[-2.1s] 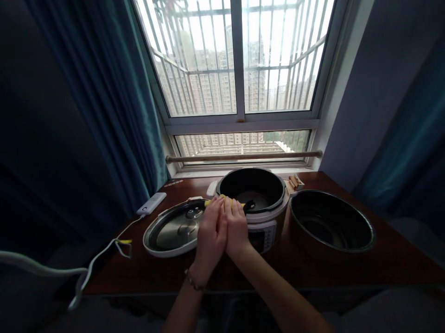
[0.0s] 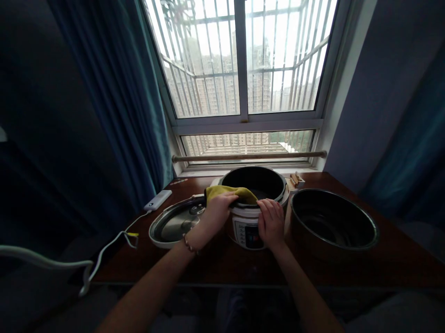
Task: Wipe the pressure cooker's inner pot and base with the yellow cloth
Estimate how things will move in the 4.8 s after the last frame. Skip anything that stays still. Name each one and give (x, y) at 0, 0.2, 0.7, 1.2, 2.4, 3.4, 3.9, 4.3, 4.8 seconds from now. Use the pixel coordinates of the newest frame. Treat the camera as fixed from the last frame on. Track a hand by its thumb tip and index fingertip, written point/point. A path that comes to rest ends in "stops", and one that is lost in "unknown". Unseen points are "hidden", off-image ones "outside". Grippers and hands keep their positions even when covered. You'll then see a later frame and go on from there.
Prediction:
yellow cloth: (231, 193) (236, 196) (283, 262) (299, 261) stops
dark inner pot with copper exterior: (333, 226) (333, 226) (333, 226) (333, 226) (332, 226) (365, 178) (274, 148) (254, 159) (253, 171)
left hand: (228, 204)/(242, 196) (231, 217)/(245, 204) (279, 288)/(289, 269) (302, 285)/(293, 253) unknown
right hand: (261, 215)/(257, 201) (266, 218)/(262, 204) (285, 265)/(283, 263) (320, 273)/(332, 269) (379, 215)/(376, 210) unknown

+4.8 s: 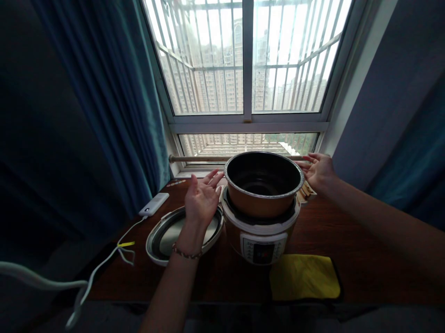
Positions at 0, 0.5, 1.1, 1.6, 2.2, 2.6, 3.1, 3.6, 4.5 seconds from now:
yellow cloth: (305, 277) (305, 277) (305, 277) (305, 277) (305, 277) (305, 277) (307, 272) (333, 265) (348, 260)
dark inner pot with copper exterior: (264, 183) (263, 189) (261, 194) stops
left hand: (194, 172)/(219, 169) (199, 184)/(220, 180) (203, 193)/(222, 188) (205, 197)/(223, 192) (211, 200)/(224, 193) (219, 209)/(221, 198) (291, 329)/(288, 293) outside/(291, 291) (170, 270)/(171, 265)
right hand: (308, 156)/(306, 156) (301, 165)/(300, 165) (295, 170)/(293, 171) (292, 171)/(291, 173) (287, 171)/(286, 174) unknown

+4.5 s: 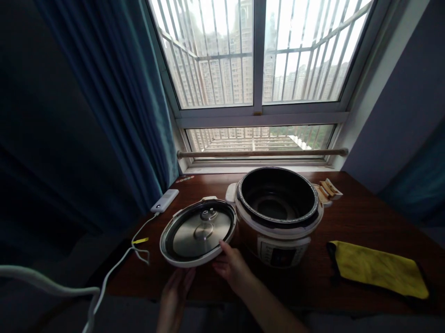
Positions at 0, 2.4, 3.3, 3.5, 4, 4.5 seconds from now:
pressure cooker lid: (199, 231) hidden (275, 188) (275, 190) (276, 193) (276, 194)
right hand: (221, 241)/(220, 249) (296, 186)/(284, 181) (325, 178)/(319, 168) (326, 181)/(320, 172) (325, 187)/(318, 179) (324, 189)/(317, 180)

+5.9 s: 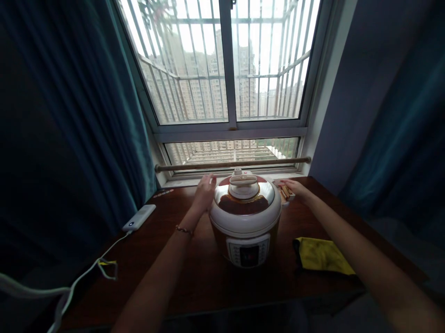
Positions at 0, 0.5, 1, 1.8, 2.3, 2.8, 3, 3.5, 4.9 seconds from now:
yellow cloth: (325, 256) (325, 256) (325, 256) (325, 256) (325, 256) (331, 263) (334, 264) (329, 263) (329, 263)
pressure cooker lid: (245, 201) (245, 201) (245, 201) (244, 201) (244, 200) (244, 200) (244, 200) (244, 200) (263, 191)
white and copper pressure cooker base: (245, 243) (245, 243) (245, 244) (246, 243) (245, 243) (245, 243) (245, 243) (245, 243) (265, 228)
left hand: (217, 177)/(217, 175) (206, 196)/(210, 198) (205, 195)/(209, 197) (206, 197)/(209, 197) (205, 197)/(210, 197) (206, 197)/(209, 196) (206, 197)/(209, 196) (205, 197)/(209, 197) (225, 195)/(229, 199)
right hand: (281, 182)/(278, 182) (287, 190)/(281, 189) (285, 190)/(281, 189) (280, 189)/(280, 188) (304, 222)/(308, 215) (320, 262)/(326, 249) (301, 254)/(305, 242) (297, 224)/(293, 222) unknown

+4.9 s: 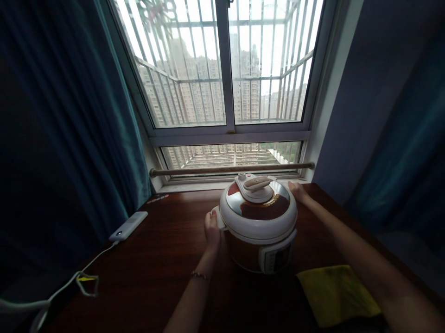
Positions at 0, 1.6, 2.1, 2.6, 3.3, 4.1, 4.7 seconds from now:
yellow cloth: (338, 293) (338, 293) (338, 293) (338, 293) (303, 292) (260, 290) (306, 288)
pressure cooker lid: (258, 204) (306, 187) (311, 186) stops
white and copper pressure cooker base: (259, 249) (303, 222) (309, 222) stops
left hand: (215, 209)/(220, 212) (267, 184)/(267, 187) (272, 183)/(271, 188) (252, 226)/(251, 221) (226, 264)/(221, 250) (237, 294)/(233, 272) (252, 320)/(252, 293)

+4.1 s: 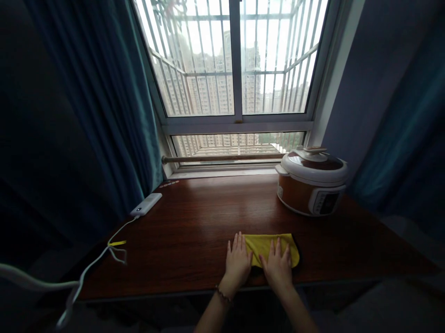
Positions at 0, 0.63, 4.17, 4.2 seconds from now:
yellow cloth: (268, 250) (309, 248) (327, 244) (327, 244)
left hand: (249, 252)/(245, 237) (265, 265)/(263, 248) (230, 224)/(234, 218) (231, 223)/(236, 217)
right hand: (263, 254)/(274, 241) (305, 254)/(310, 244) unknown

